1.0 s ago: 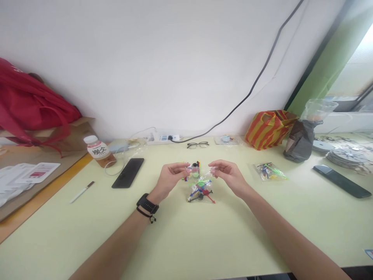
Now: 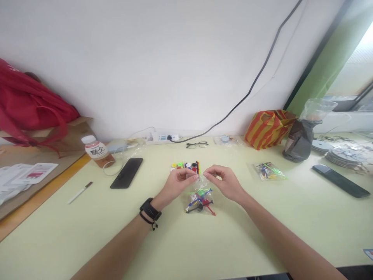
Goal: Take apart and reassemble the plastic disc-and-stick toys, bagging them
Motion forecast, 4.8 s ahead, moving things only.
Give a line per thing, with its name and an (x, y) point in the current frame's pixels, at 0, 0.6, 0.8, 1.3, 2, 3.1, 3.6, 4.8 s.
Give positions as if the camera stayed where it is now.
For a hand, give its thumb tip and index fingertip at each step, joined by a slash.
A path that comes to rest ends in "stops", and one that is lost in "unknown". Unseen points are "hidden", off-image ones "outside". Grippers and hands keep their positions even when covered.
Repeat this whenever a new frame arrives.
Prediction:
clear plastic bag of toys: (200, 198) (200, 196) (200, 196) (200, 193) (200, 190) (199, 187) (199, 185) (198, 183)
left hand: (199, 177)/(199, 177) (195, 177)/(196, 175) (194, 176)/(196, 175) (193, 174)/(192, 174) (191, 175)/(192, 171) (191, 174)/(190, 171) (190, 173)/(191, 171) (190, 173)/(191, 174)
right hand: (204, 174)/(204, 178) (208, 175)/(208, 179) (210, 175)/(210, 178) (209, 176)/(208, 177) (211, 174)/(208, 171) (209, 172)/(207, 171) (213, 172)/(208, 171) (212, 171)/(208, 171)

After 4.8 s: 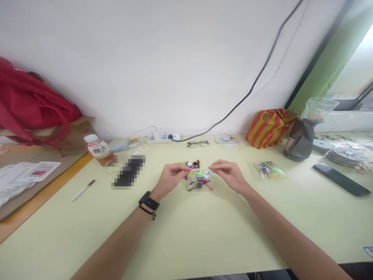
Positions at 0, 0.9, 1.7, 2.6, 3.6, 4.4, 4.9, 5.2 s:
clear plastic bag of toys: (199, 180) (199, 191) (205, 198) (248, 144) (254, 154) stops
left hand: (190, 171)/(192, 172) (199, 177)/(198, 183) (200, 183)/(191, 187) (192, 174)/(192, 177) (139, 165)/(127, 154) (188, 175)/(193, 173) stops
right hand: (213, 169)/(208, 169) (206, 180)/(205, 183) (211, 184)/(218, 188) (253, 146)/(252, 146) (237, 154)/(241, 158) (205, 180)/(198, 168) stops

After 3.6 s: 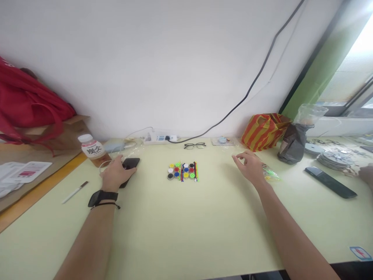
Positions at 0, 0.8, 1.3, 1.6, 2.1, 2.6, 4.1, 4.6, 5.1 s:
yellow plastic disc: (186, 176) (186, 176) (188, 177) (189, 176) (189, 177) (188, 177) (197, 180) (196, 183) (198, 184)
yellow plastic stick: (197, 170) (197, 170) (197, 166) (197, 165) (197, 165) (198, 167) (201, 177) (202, 180) (204, 178)
left hand: (135, 167)/(123, 155) (184, 178)/(190, 176) (187, 178)/(190, 179) (187, 177)/(190, 178) (188, 178)/(192, 176) (188, 179)/(192, 175) (201, 186)/(200, 179) (198, 186)/(199, 182) (201, 188)/(200, 186)
right hand: (233, 157)/(237, 160) (201, 182)/(194, 171) (199, 183)/(193, 172) (199, 183)/(193, 170) (200, 180)/(194, 171) (200, 180)/(195, 171) (203, 177)/(201, 177) (202, 181)/(201, 183) (202, 179)/(202, 180)

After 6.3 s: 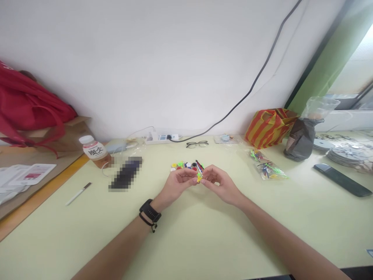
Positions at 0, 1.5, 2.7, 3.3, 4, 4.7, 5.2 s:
yellow plastic disc: (199, 180) (227, 166) (231, 167) stops
yellow plastic stick: (199, 180) (226, 166) (230, 166) stops
green plastic disc: (198, 175) (198, 175) (199, 185) (200, 184) (201, 188) (200, 184) (203, 192)
green plastic stick: hidden hidden hidden (211, 168) (216, 176) (208, 172) (209, 182)
left hand: (199, 180)/(198, 175) (196, 185)/(200, 176) (199, 187)/(203, 185) (200, 187)/(203, 184) (206, 193)/(204, 189) (203, 188)/(205, 184) (206, 196)/(207, 182)
right hand: (202, 182)/(203, 178) (230, 170)/(232, 172) (209, 175)/(206, 178) (209, 167)/(210, 170) (213, 171)/(214, 167) (207, 169)/(207, 168) (216, 183)/(210, 181)

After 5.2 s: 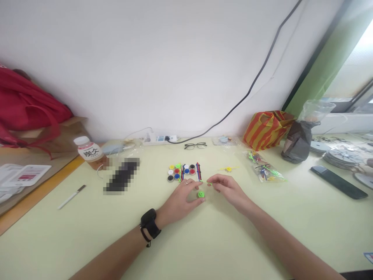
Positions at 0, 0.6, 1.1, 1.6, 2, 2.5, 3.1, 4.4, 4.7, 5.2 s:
green plastic stick: (207, 185) (202, 191) (201, 192) (202, 192) (203, 193) (199, 194) (199, 194) (200, 193) (199, 194) (200, 202)
left hand: (204, 199)/(205, 185) (196, 194)/(199, 195) (194, 194)/(197, 196) (196, 201)/(202, 198) (197, 202)/(202, 199) (194, 198)/(200, 185) (195, 193)/(198, 184) (198, 198)/(203, 194) (197, 198)/(202, 190) (199, 203)/(201, 199)
right hand: (214, 185)/(208, 184) (206, 192)/(206, 193) (206, 192)/(206, 195) (208, 192)/(206, 195) (209, 195)/(206, 197) (211, 189)/(211, 172) (211, 184)/(216, 196) (207, 195)/(202, 191) (209, 192)/(204, 180) (207, 192)/(212, 198)

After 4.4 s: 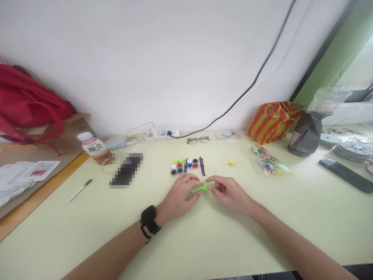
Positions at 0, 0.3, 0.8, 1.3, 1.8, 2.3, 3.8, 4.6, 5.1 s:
green plastic disc: (204, 188) (204, 188) (199, 194) (205, 191) (203, 192) (203, 193) (204, 194) (222, 176) (231, 167)
green plastic stick: (203, 187) (202, 187) (203, 196) (204, 190) (204, 192) (203, 192) (202, 190) (221, 174) (231, 164)
left hand: (200, 192)/(205, 188) (200, 192)/(204, 184) (202, 197)/(204, 193) (201, 194)/(202, 193) (202, 196)/(200, 194) (200, 192)/(202, 180) (196, 181)/(198, 181) (200, 190)/(202, 170) (201, 188)/(203, 173)
right hand: (210, 188)/(205, 185) (212, 186)/(207, 174) (210, 186)/(215, 192) (211, 190)/(208, 191) (207, 194)/(204, 193) (209, 188)/(208, 179) (213, 196)/(208, 200) (221, 175)/(216, 169) (205, 187)/(201, 173)

